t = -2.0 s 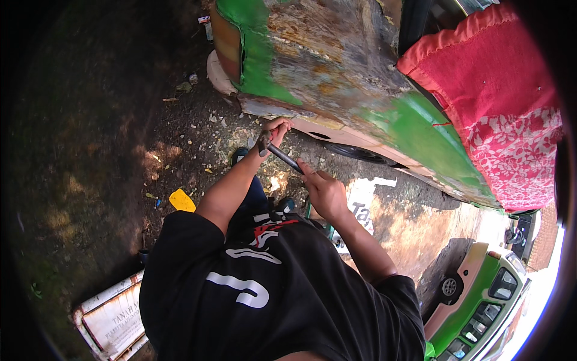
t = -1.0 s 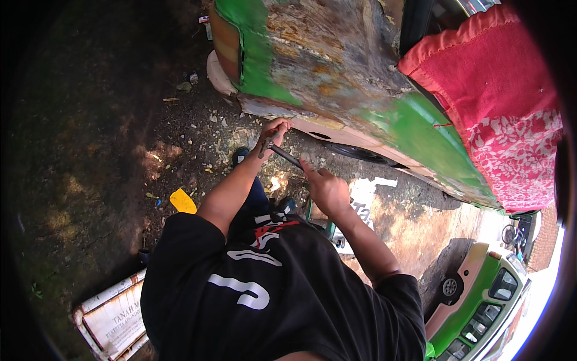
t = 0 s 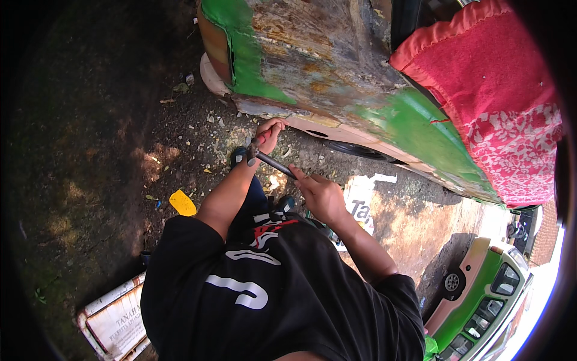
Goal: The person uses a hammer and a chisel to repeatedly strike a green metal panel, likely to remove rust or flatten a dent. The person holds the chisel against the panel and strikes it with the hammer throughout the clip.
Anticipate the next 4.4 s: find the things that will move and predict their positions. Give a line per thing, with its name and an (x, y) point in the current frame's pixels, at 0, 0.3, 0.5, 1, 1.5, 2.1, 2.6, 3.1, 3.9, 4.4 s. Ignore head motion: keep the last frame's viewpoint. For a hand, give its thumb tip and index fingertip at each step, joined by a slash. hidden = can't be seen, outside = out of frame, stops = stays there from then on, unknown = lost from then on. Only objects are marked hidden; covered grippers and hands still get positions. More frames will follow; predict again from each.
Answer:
metal-handled hammer: (270, 161) (265, 163) (272, 154) (262, 170) (267, 163) (263, 162) (267, 160) (281, 162) (346, 177) (313, 183)
red-handled chisel: (265, 135) (265, 136) (268, 133) (265, 135) (266, 136) (266, 135) (266, 139) (267, 136) (283, 144) (287, 142)
left hand: (281, 123)/(282, 128) (282, 123)/(284, 127) (283, 123)/(286, 127) (282, 123)/(285, 127) (282, 124)/(286, 127) (281, 123)/(284, 127) (281, 123)/(285, 127) (281, 126)/(283, 129) (300, 131)/(299, 129) (303, 130)/(299, 131)
right hand: (299, 185)/(292, 168) (295, 185)/(287, 167) (298, 182)/(290, 164) (293, 191)/(284, 172) (298, 187)/(289, 168) (295, 185)/(287, 166) (296, 182)/(286, 163) (306, 187)/(303, 170) (349, 201)/(347, 197) (328, 199)/(330, 183)

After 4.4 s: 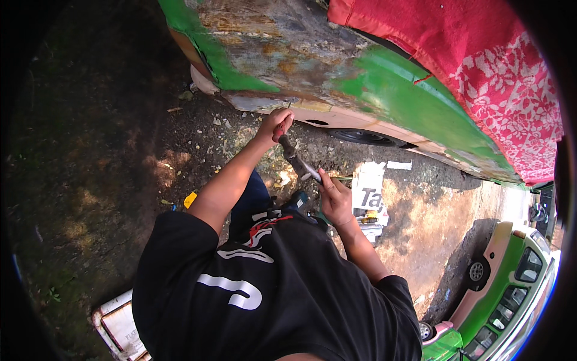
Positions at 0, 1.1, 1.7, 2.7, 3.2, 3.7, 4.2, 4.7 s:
metal-handled hammer: (304, 166) (323, 131) (312, 124) (343, 143) (328, 165) (336, 149) (366, 158) (358, 160)
red-handled chisel: (279, 131) (294, 106) (284, 104) (288, 131) (303, 121) (310, 115) (316, 134) (312, 133)
left hand: (293, 116)/(290, 118) (303, 105)/(298, 107) (292, 106)/(287, 111) (299, 120)/(292, 123) (306, 117)/(302, 117) (314, 115)/(307, 115) (311, 128)/(312, 126) (309, 128)/(309, 126)
right hand: (321, 182)/(321, 164) (332, 160)/(336, 141) (328, 153)/(328, 134) (344, 173)/(350, 157) (327, 185)/(333, 170) (336, 176)/(342, 160) (356, 184)/(365, 171) (351, 188)/(358, 174)

